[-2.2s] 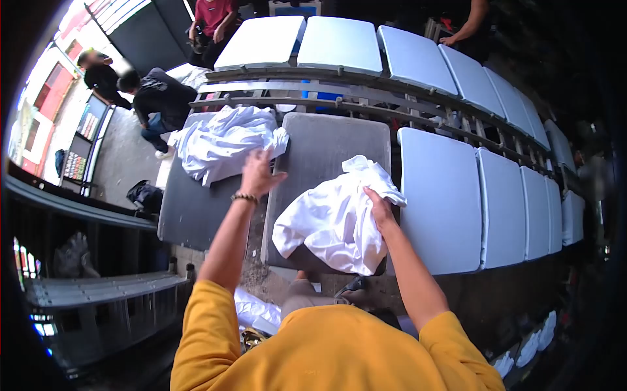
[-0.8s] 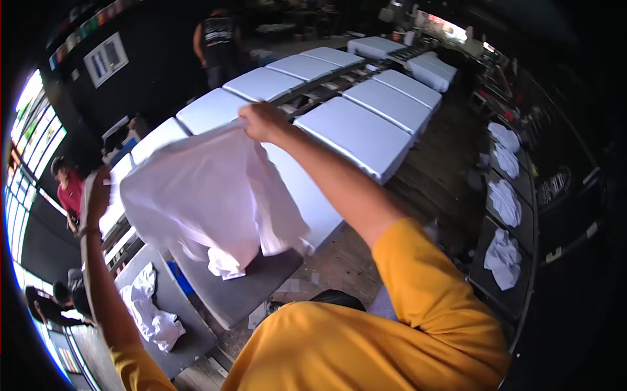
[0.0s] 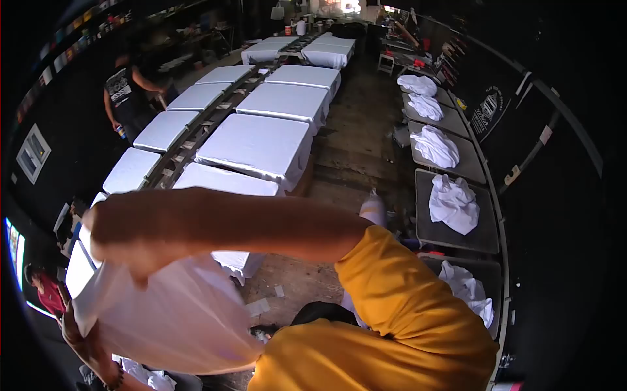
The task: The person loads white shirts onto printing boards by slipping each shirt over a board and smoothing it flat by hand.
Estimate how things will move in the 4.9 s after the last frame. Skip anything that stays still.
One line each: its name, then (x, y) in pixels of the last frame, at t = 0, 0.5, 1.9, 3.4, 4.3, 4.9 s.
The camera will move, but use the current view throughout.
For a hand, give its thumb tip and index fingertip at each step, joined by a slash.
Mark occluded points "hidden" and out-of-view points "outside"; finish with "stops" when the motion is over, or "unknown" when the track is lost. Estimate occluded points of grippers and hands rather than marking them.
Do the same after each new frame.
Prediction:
white T-shirt: (167, 313) (114, 261) (187, 303) (247, 332) (188, 302) (188, 305)
right hand: (143, 278)/(126, 255) (77, 141)/(79, 135) (153, 255)/(153, 254) (251, 290)/(251, 290) (157, 239)/(159, 236) (159, 249)/(161, 247)

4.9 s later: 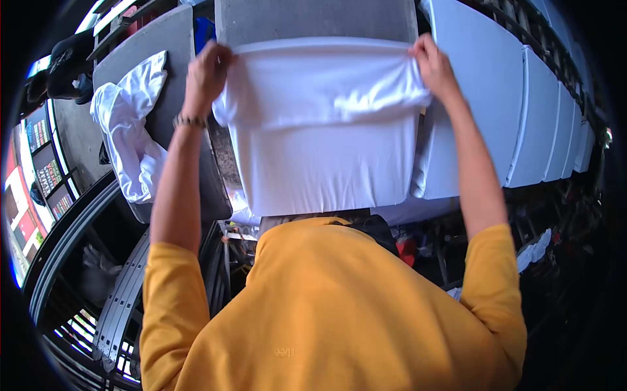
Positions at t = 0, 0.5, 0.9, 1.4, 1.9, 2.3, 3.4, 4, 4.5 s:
white T-shirt: (325, 122) (323, 120) (320, 119) (328, 128) (324, 134) (323, 139) (325, 152) (328, 185) (328, 183)

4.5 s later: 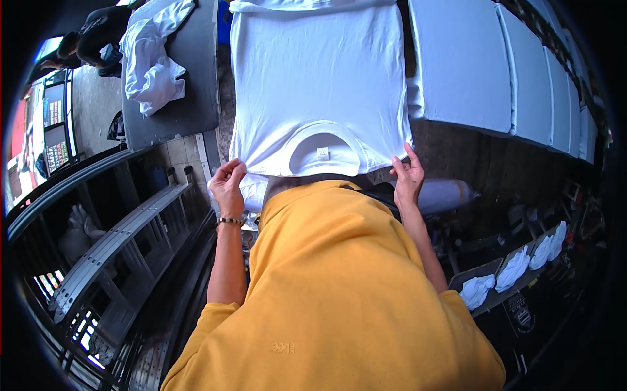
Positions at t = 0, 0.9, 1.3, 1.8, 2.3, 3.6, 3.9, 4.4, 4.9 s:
white T-shirt: (319, 83) (319, 79) (319, 51) (318, 46) stops
left hand: (240, 166)/(236, 161) (249, 157)/(246, 153) (235, 125)/(236, 122) outside outside (244, 114)/(241, 117) (253, 129)/(243, 122) (240, 133)/(235, 135) (276, 137)/(270, 126)
right hand: (392, 158)/(404, 145) (387, 153)/(396, 141) (407, 125)/(408, 127) outside outside (419, 85)/(415, 85) (395, 120)/(401, 107) (407, 124)/(407, 123) (381, 120)/(382, 112)

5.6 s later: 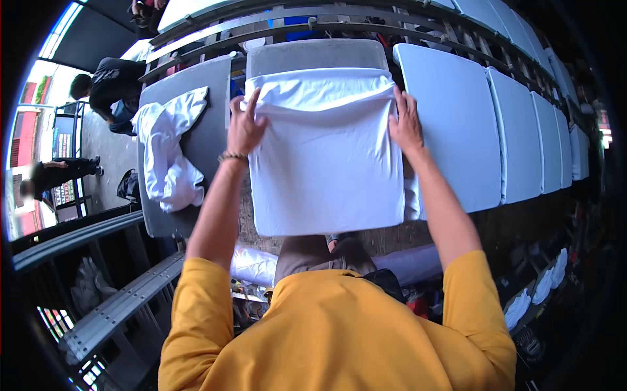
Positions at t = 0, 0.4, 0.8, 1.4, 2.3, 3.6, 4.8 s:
white T-shirt: (326, 152) (324, 134) (321, 126) (323, 132) stops
left hand: (267, 121)/(259, 100) (257, 57)/(255, 57) (254, 45)/(249, 43) (338, 123)/(348, 101) (382, 78)/(380, 54) (378, 105)/(377, 79) (402, 119)/(400, 113)
right hand: (389, 117)/(392, 96) (381, 53)/(389, 55) (378, 49)/(383, 49) (399, 85)/(403, 93) (402, 140)/(403, 146) (394, 94)/(383, 94) (404, 163)/(391, 169)

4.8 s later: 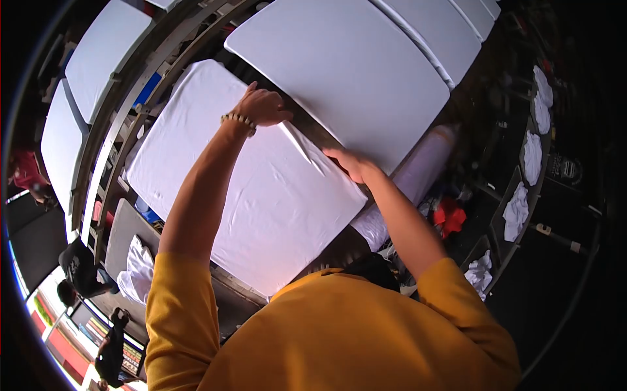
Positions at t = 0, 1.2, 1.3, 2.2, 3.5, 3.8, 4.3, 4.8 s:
white T-shirt: (137, 272) (137, 272) (137, 272) (137, 272) (151, 304) (156, 321) (180, 376) outside
left hand: (286, 116)/(279, 110) (275, 135)/(269, 109) (237, 88)/(221, 67) (262, 247)/(243, 230) (175, 319)/(170, 313) (170, 333)/(170, 329) outside unknown
right hand: (324, 150)/(319, 160) (339, 192)/(337, 180) (324, 212)/(321, 191) (268, 242)/(250, 223) (217, 257)/(214, 233) (305, 206)/(334, 187) outside/(197, 388) unknown

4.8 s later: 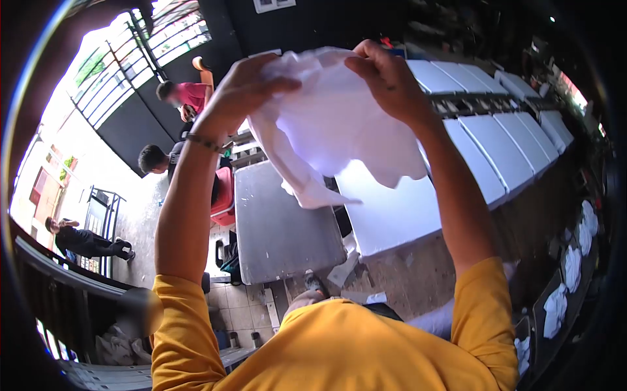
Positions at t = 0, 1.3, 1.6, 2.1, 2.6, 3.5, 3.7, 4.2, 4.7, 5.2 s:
white T-shirt: (338, 122) (283, 151) (228, 115) (268, 217) (279, 213) (261, 193) (258, 181) (287, 272) (285, 266) (275, 222)
left hand: (286, 81)/(289, 71) (180, 68)/(185, 61) (106, 122)/(96, 107) (264, 259)/(264, 267) (278, 183)/(277, 181) (285, 174)/(283, 175) (243, 227)/(239, 222) (246, 316)/(239, 310) (248, 292)/(246, 292) (232, 212)/(234, 217)
right hand: (347, 65)/(358, 67) (335, 99)/(335, 94) (322, 51)/(322, 53) (324, 245)/(321, 246) (302, 170)/(302, 167) (289, 152)/(293, 153) (312, 141)/(317, 144) (357, 278)/(356, 277) (353, 263)/(349, 263) (325, 186)/(323, 192)

